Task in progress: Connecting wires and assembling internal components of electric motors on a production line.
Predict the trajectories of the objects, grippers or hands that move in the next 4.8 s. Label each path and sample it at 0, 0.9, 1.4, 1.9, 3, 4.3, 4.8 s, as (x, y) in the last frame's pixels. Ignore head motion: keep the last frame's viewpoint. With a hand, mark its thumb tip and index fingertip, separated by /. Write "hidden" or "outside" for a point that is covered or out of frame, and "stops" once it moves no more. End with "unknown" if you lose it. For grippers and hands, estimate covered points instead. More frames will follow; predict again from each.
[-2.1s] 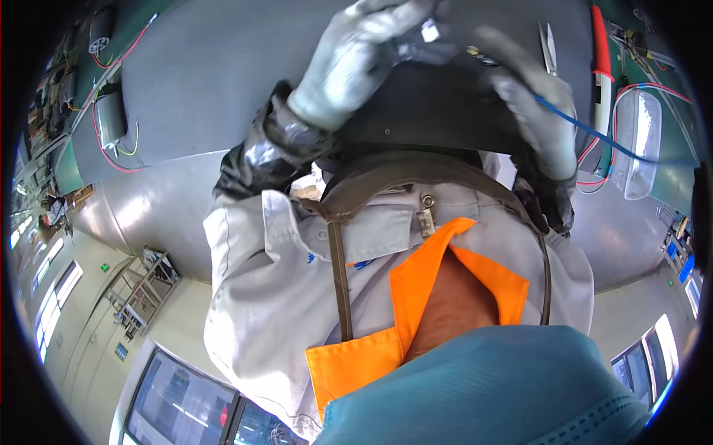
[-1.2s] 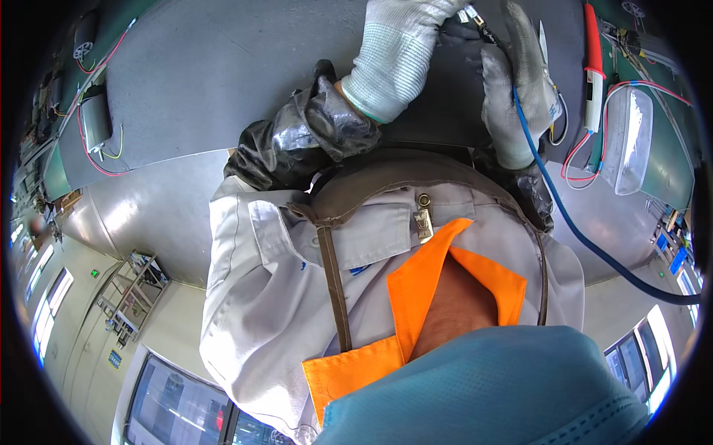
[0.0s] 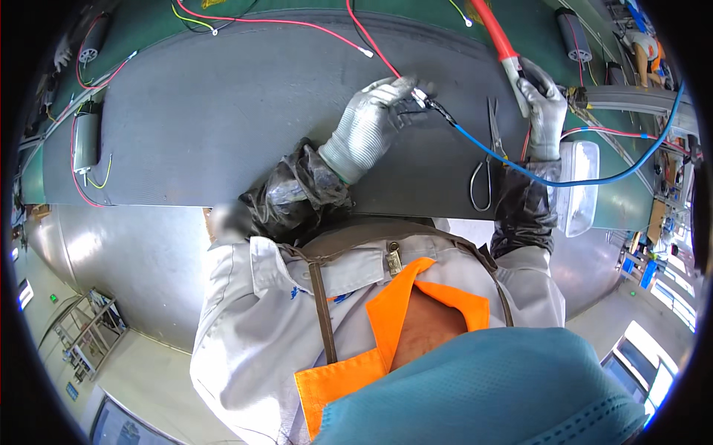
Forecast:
blue test cable with clip: (474, 140) (462, 152) (543, 126) stops
red and white test probe: (507, 56) (557, 110) (553, 126) stops
scissors with yellow handle: (494, 150) (494, 150) (494, 150) (497, 163) (525, 162) stops
grey motor with lead wires: (373, 44) outside outside outside outside outside hidden
grey motor with lead wires: (573, 36) (573, 36) hidden hidden (454, 98) (391, 150) (413, 170)
left hand: (397, 81)/(416, 81) (400, 86)/(419, 89) (318, 27)/(290, 39) (467, 175)/(492, 163) (469, 51)/(471, 18) (373, 98)/(374, 90) (380, 122)/(350, 134)
right hand: (522, 81)/(525, 62) (553, 143)/(555, 131) (537, 155)/(545, 147) outside (454, 145)/(478, 103) (573, 142)/(577, 139) (626, 186)/(624, 172)

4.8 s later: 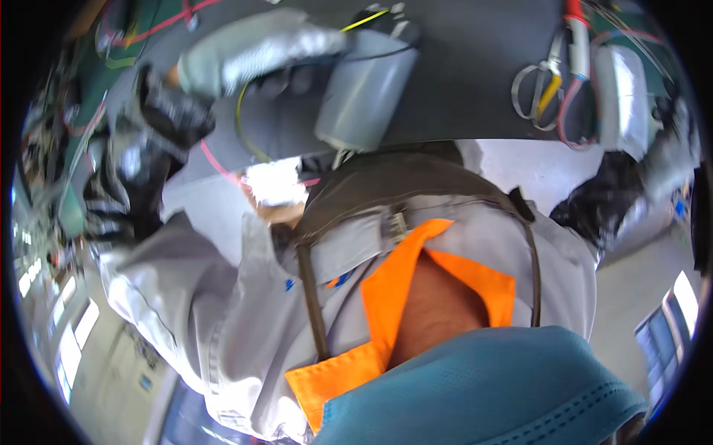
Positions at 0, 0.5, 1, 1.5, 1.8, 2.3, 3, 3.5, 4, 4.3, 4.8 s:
scissors with yellow handle: (548, 69) (548, 69) (548, 69) (548, 69) (548, 69) (548, 69) (548, 69) (549, 80) (531, 98) (482, 73) (520, 68)
grey motor with lead wires: (365, 89) (335, 107) (360, 97) (368, 99) (376, 104) (393, 97) (380, 99) (394, 91) (388, 103) (387, 98) (361, 102)
white cable tie: hidden (357, 60) (400, 39) (402, 18) (414, 25) (427, 25) (439, 45) (433, 31) stops
left hand: (337, 49)/(317, 71) (318, 36)/(322, 77) (363, 36)/(366, 25) (381, 30)/(388, 18) (396, 42)/(397, 9) (394, 43)/(400, 23) (390, 50)/(396, 41) (401, 35)/(404, 7) (394, 7)/outside (381, 3)/outside (253, 20)/(291, 45)
right hand: (675, 109)/(670, 90) (404, 66)/(383, 44) (415, 7)/outside (407, 17)/outside (419, 18)/(407, 6) outside (454, 3)/(443, 11) (551, 86)/(559, 67) (536, 137)/(535, 106) (496, 102)/(490, 58) (513, 90)/(530, 54)

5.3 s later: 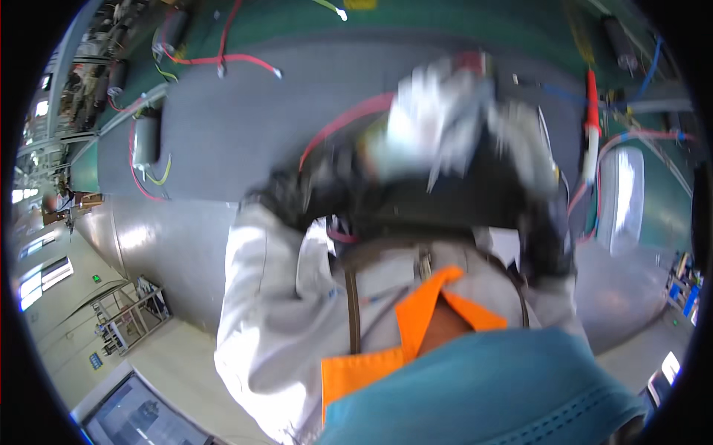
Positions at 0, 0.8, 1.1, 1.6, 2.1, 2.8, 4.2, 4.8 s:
blue test cable with clip: (557, 92) (547, 149) (537, 181) (526, 184) (524, 189) (513, 149) (566, 169) (566, 169)
red and white test probe: (592, 122) (592, 122) (592, 122) (592, 122) (592, 122) (563, 91) (585, 145) (585, 145)
grey motor with lead wires: (459, 117) (370, 131) (425, 111) (461, 113) (471, 124) (397, 68) outside outside
grey motor with lead wires: (619, 44) (619, 44) (619, 44) (619, 44) (619, 44) (619, 44) (619, 44) (580, 26)
left hand: (470, 132)/(487, 89) (347, 210)/(356, 210) (438, 128)/(443, 131) (458, 80)/(461, 102) (464, 97)/(478, 108) (439, 94)/(456, 95) (437, 33)/(442, 48) (482, 71)/(490, 63)
right hand: (509, 111)/(493, 107) (482, 150)/(477, 134) (493, 156)/(487, 127) (494, 142)/(509, 108) (492, 143)/(510, 115) (571, 114)/(579, 98) (569, 143)/(563, 125) (579, 46)/(584, 39)

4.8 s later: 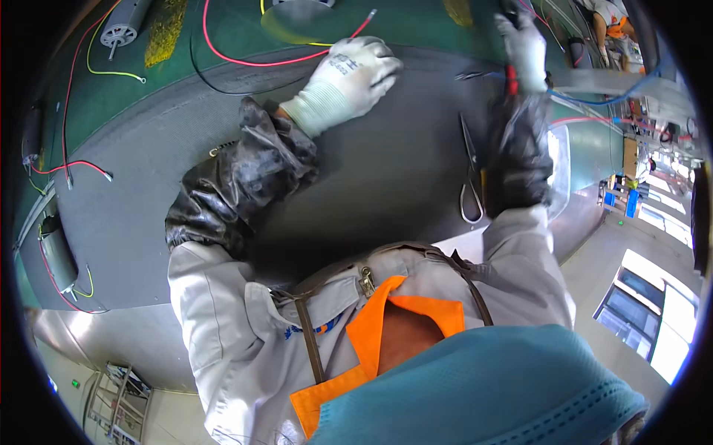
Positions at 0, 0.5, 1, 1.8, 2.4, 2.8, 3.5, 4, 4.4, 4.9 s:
grey motor with lead wires: (513, 11) outside (379, 204) (336, 208) (349, 244) (358, 284) (334, 304) (345, 291) (356, 290) (358, 297)
white cable tie: hidden hidden hidden hidden hidden hidden (296, 201) (333, 153) (361, 171) (363, 143)
left hand: (391, 77)/(400, 66) (401, 55)/(405, 46) (379, 136)/(396, 87) (294, 147)/(273, 135) (296, 181)/(288, 173) (290, 206)/(282, 196) (292, 206)/(293, 198) (312, 198)/(312, 176) (354, 190)/(358, 170) (337, 200)/(334, 166)
right hand: (501, 25)/(507, 16) (523, 15)/(535, 7) (401, 211)/(416, 160) (341, 311)/(315, 300) (540, 117)/(544, 112) (584, 186)/(576, 174) (346, 222)/(343, 200) (360, 183)/(339, 135) (372, 184)/(352, 160) (397, 145)/(393, 144)

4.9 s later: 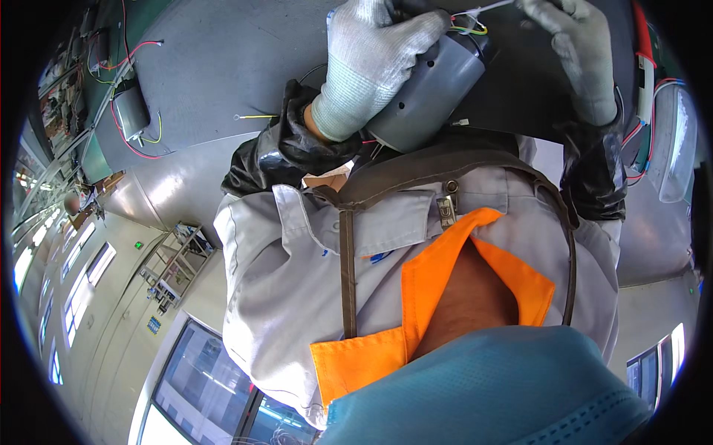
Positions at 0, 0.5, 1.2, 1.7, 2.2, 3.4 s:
scissors with yellow handle: (610, 78) (610, 78) (615, 83) (614, 125) (544, 95) (616, 81)
grey motor with lead wires: (429, 91) (433, 107) (441, 99) (442, 91) (427, 97) hidden
white cable tie: (488, 9) (450, 3) (376, 1) stops
left hand: (440, 18)/outside (480, 56)/(470, 35) (480, 55)/(480, 18) outside outside outside
right hand: (523, 1)/(518, 1) outside (622, 89)/(632, 70) (611, 165)/(625, 123) (530, 121)/(553, 77) unknown

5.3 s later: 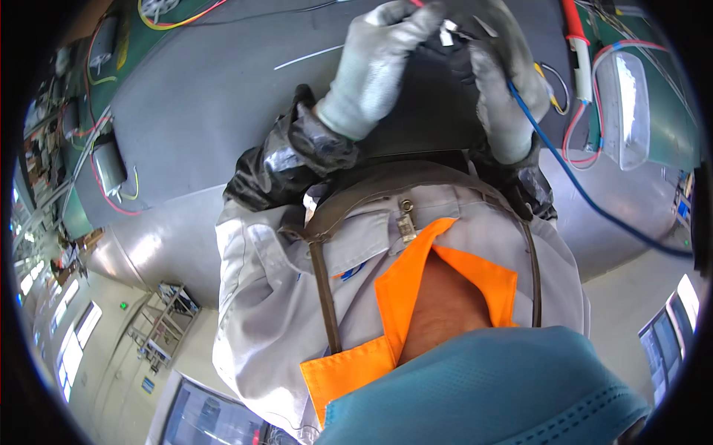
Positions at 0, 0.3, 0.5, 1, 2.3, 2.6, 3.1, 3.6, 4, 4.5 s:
blue test cable with clip: (521, 106) (505, 54) (510, 81) (517, 85) (551, 19) (551, 19) hidden hidden hidden hidden
red and white test probe: (577, 42) (573, 25) (559, 12) outside outside stops
grey motor with lead wires: (429, 11) outside outside outside outside outside hidden hidden hidden hidden
grey motor with lead wires: hidden hidden hidden hidden hidden hidden hidden outside (436, 21) (335, 107)
left hand: (429, 10)/(438, 25) (409, 8)/(413, 9) (401, 39)/(418, 18) (417, 18)/(431, 23) outside (462, 1)/outside outside (279, 67)/(271, 36) (288, 107)/(282, 87) (308, 51)/(289, 33)
right hand: (468, 51)/(493, 14) (563, 46)/(575, 25) (561, 35)/(571, 21) outside (543, 62)/(539, 60) unknown

